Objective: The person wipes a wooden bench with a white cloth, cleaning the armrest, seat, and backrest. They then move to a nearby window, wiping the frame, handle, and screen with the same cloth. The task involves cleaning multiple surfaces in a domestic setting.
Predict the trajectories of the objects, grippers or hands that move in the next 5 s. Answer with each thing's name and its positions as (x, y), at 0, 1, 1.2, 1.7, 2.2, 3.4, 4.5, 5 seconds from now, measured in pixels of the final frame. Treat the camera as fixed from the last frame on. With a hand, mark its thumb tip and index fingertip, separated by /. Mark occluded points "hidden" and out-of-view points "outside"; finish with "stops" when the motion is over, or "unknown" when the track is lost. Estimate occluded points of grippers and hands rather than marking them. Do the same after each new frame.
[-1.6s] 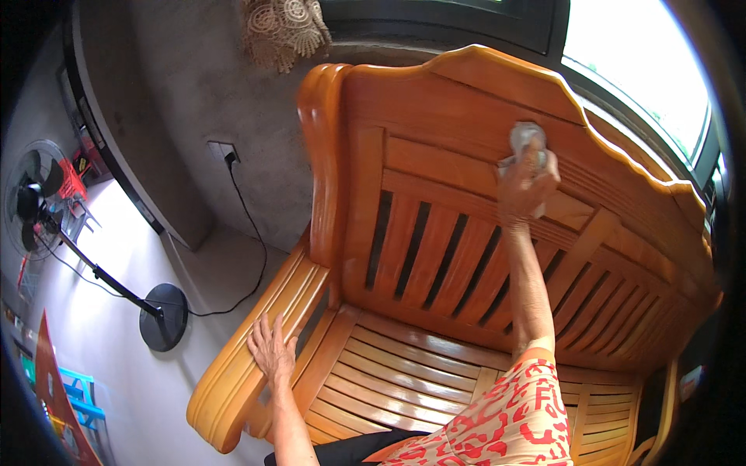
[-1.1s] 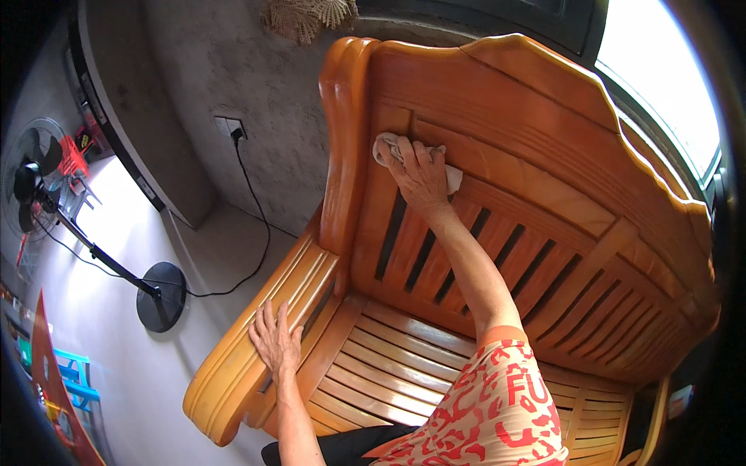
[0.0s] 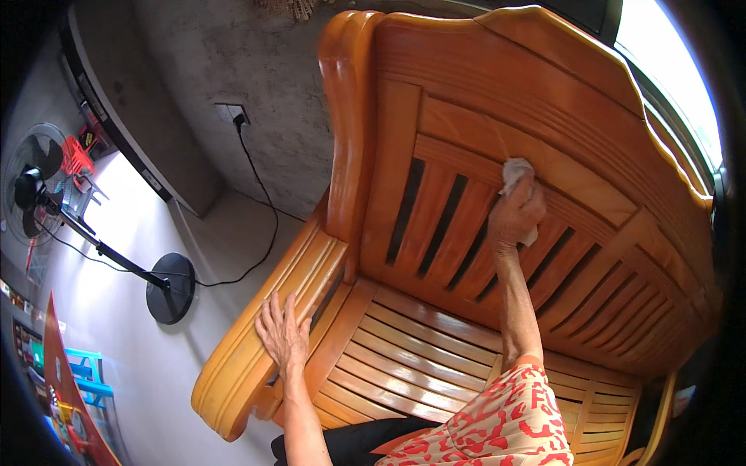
white cloth: (518, 182) (406, 251) (392, 267) (389, 176) (393, 260) (434, 278) (311, 240) (234, 393)
right hand: (513, 187)/(526, 170) (401, 265)/(391, 253) (394, 270)/(392, 257) (390, 194)/(383, 171) (384, 278)/(374, 270) (437, 285)/(428, 281) (317, 254)/(309, 239) (250, 404)/(231, 393)

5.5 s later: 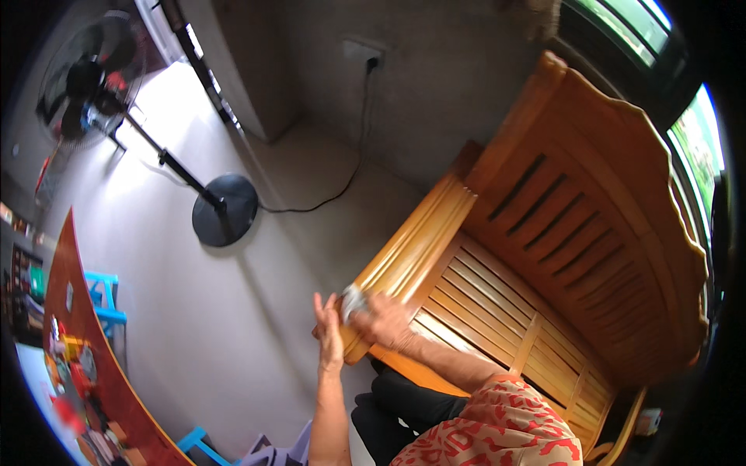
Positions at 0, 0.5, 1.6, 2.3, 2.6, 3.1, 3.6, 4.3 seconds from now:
white cloth: (354, 303) (415, 335) (546, 396) (598, 360) (600, 387) (658, 339) (677, 239) (667, 235)
left hand: (333, 309)/(323, 293) (371, 338)/(348, 320) (549, 374)/(553, 364) (581, 336)/(574, 324) (595, 391)/(591, 377) (664, 273)/(661, 266) (639, 163)/(631, 133) (642, 175)/(638, 148)
right hand: (364, 322)/(357, 308) (408, 348)/(401, 338) (599, 353)/(579, 342) (618, 371)/(619, 363) (610, 388)/(610, 384) (660, 342)/(676, 323) (667, 221)/(672, 215) (653, 227)/(655, 214)

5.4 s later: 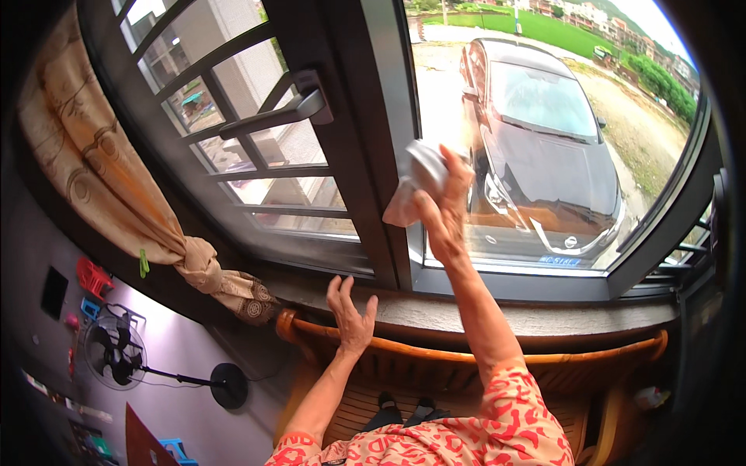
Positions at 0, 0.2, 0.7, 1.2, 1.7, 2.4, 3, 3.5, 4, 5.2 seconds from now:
white cloth: (420, 181) (409, 179) (374, 127) (377, 159) (285, 92) (293, 105) (306, 103) outside (368, 83) (393, 233)
left hand: (376, 301)/(352, 280) (360, 263)/(331, 240) (271, 154)/(244, 124) (241, 141)/(228, 120) (239, 133)/(251, 118) (227, 142)/(245, 118) (224, 141)/(214, 116) (308, 130)/(295, 96) (303, 128)/(293, 95) (302, 137)/(291, 100)
right hand: (424, 198)/(444, 155) (407, 187)/(416, 155) (371, 152)/(349, 126) (384, 179)/(357, 155) (263, 128)/(252, 121) (312, 133)/(276, 133) (318, 131)/(281, 127) outside (376, 114)/(341, 80) (386, 243)/(371, 233)

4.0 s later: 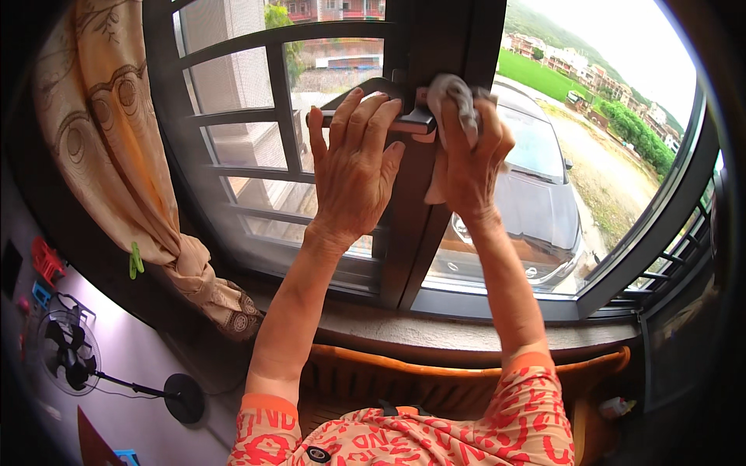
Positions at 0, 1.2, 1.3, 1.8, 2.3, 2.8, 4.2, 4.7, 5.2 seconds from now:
white cloth: (455, 116) (412, 255) (418, 249) (477, 87) (469, 121) (440, 191) (401, 266) (399, 269) (402, 282)
left hand: (402, 142)/(398, 106) (394, 150)/(393, 110) (398, 151)/(396, 110) (402, 157)/(398, 110) (402, 153)/(400, 108) (358, 253)/(349, 229) (412, 261)/(389, 255) (409, 263)/(397, 253) (414, 274)/(411, 269)
right hand: (446, 144)/(439, 108) (402, 263)/(393, 252) (412, 259)/(405, 250) (457, 124)/(460, 71) (465, 151)/(445, 117) (428, 203)/(421, 193) (436, 182)/(465, 151) (440, 186)/(472, 158) (444, 187)/(475, 157)

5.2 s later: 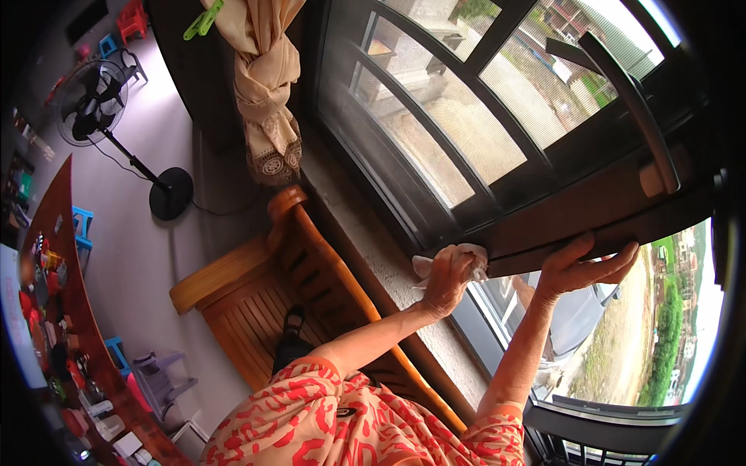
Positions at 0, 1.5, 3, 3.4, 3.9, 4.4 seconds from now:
white cloth: (459, 262) (371, 199) (357, 190) (404, 257) (475, 289) (645, 238)
left hand: (474, 265)/(478, 259) (376, 194)/(368, 186) (356, 170)/(351, 159) (399, 243)/(399, 228) (460, 268)/(477, 267) (455, 274)/(457, 264)
right hand: (593, 232)/(636, 240) (597, 248)/(637, 257) (595, 254)/(633, 268) (590, 231)/(632, 241) (467, 302)/(494, 283) (642, 228)/(669, 227)

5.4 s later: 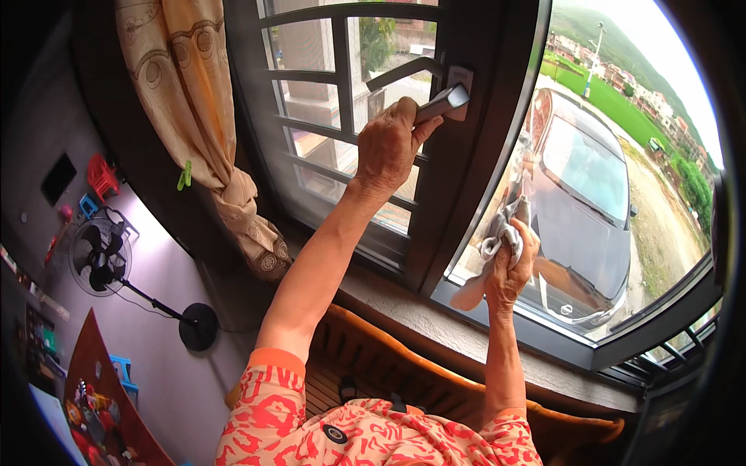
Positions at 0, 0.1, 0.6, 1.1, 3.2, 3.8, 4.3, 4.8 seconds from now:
white cloth: (499, 250) (502, 252) (522, 269) (511, 271) (68, 257) (40, 225) (127, 297) (116, 294)
dark-framed window screen panel with handle: (344, 116) (345, 113) (345, 93) (318, 134) (128, 149) (128, 150) (137, 179) (140, 201)
left hand: (438, 119)/(410, 122) (438, 119)/(411, 122) (408, 104)/(401, 92) (299, 138)/(290, 127) (88, 270)/(92, 258) (78, 276)/(98, 271) (68, 276)/(93, 252) (62, 271)/(90, 248)
right hand: (505, 243)/(514, 223) (509, 249)/(518, 228) (528, 270)/(537, 252) (516, 274)/(527, 252) (76, 272)/(55, 271) (45, 233)/(27, 221) (133, 311)/(112, 300) (124, 306)/(102, 306)

